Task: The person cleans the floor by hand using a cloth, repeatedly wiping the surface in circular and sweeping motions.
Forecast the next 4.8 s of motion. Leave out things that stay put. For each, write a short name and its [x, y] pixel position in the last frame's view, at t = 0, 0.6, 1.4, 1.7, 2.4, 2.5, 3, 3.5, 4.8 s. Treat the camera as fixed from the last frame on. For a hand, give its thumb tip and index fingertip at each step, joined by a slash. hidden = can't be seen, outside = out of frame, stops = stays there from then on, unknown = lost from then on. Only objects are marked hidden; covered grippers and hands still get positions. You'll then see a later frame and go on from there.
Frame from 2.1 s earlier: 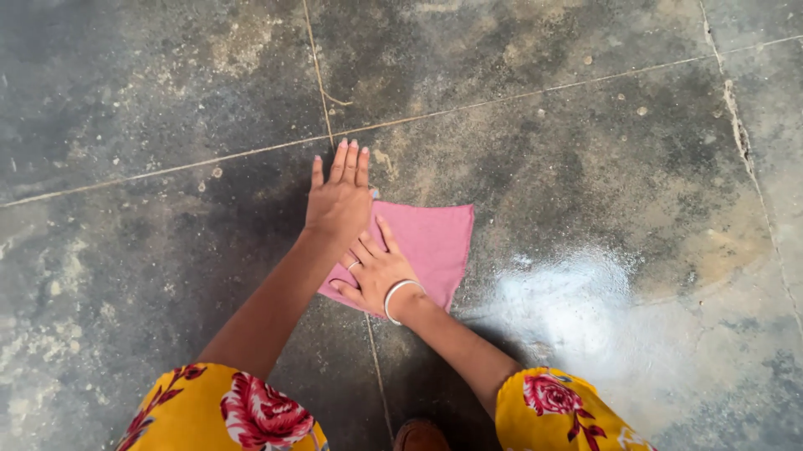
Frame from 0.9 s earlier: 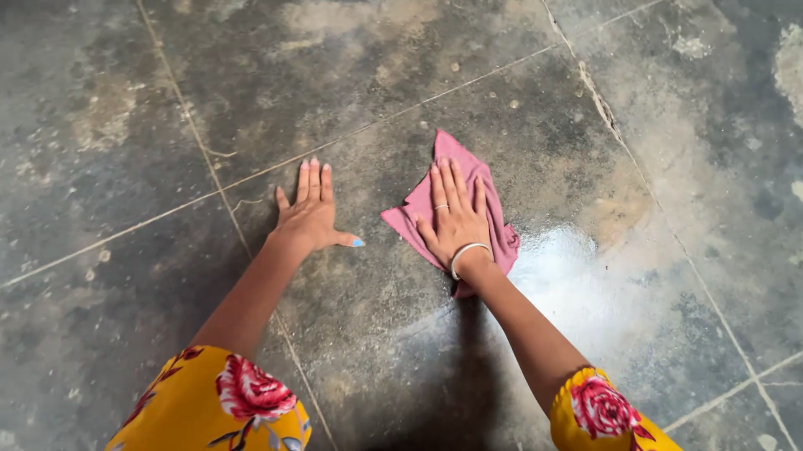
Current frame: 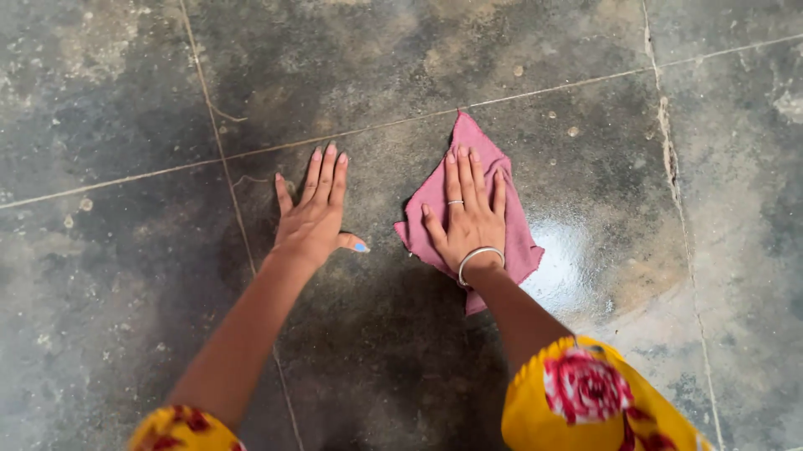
pink cloth: [469, 215] [456, 166] [432, 144] [425, 131] [336, 204] [328, 204] [348, 290] [499, 218] [399, 314]
left hand: [363, 252]/[339, 158] [260, 220]/[234, 182] [241, 248]/[220, 216] [242, 247]/[218, 215] [259, 201]/[231, 167] [259, 191]/[225, 156] [295, 277]/[275, 238] [321, 293]/[310, 254] [341, 261]/[339, 219]
right hand: [424, 207]/[455, 154] [416, 153]/[446, 102] [394, 139]/[410, 88] [390, 129]/[402, 79] [270, 216]/[274, 160] [269, 230]/[267, 171] [302, 311]/[315, 252] [467, 206]/[509, 169] [366, 335]/[366, 280]

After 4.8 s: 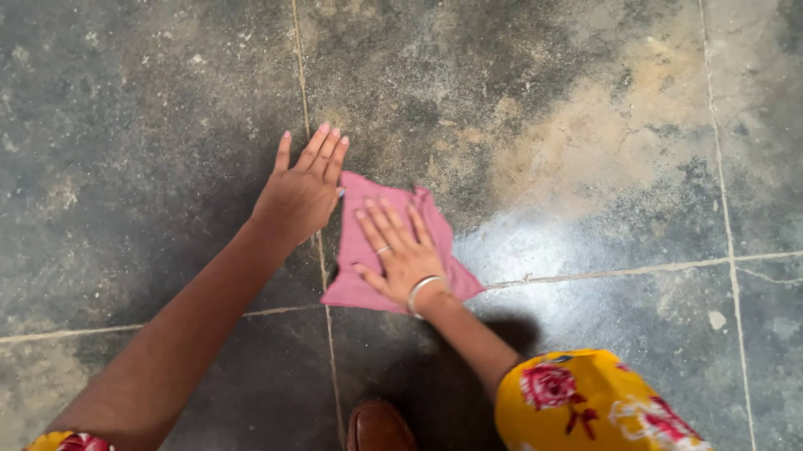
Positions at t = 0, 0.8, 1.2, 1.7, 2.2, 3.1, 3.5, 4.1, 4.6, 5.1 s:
pink cloth: [393, 248] [630, 275] [535, 274] [662, 233] [737, 385] [615, 283] [721, 431] [509, 199] [378, 195] [388, 199]
left hand: [338, 187]/[341, 140] [422, 196]/[438, 152] [454, 222]/[475, 182] [498, 216]/[521, 175] [534, 225]/[571, 191] [467, 194]/[496, 160] [501, 199]/[538, 166] [393, 163]/[410, 135] [352, 185]/[340, 167] [345, 184]/[349, 187]
right hand: [356, 266]/[363, 210] [609, 252]/[667, 244] [479, 263]/[521, 222] [655, 201]/[714, 198] [752, 340]/outside [595, 258]/[650, 244] [746, 393]/outside [456, 175]/[475, 141] [390, 173]/[376, 171] [431, 190]/[425, 189]

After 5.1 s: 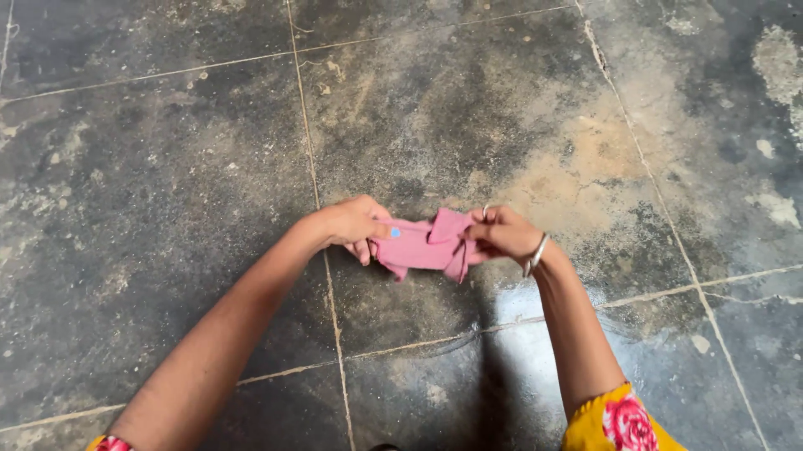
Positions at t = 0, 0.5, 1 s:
pink cloth: [429, 246] [421, 195] [416, 178]
left hand: [393, 234]/[396, 238] [358, 186]/[358, 153] [327, 198]/[313, 166]
right hand: [466, 234]/[460, 235] [384, 186]/[395, 149] [385, 172]/[393, 138]

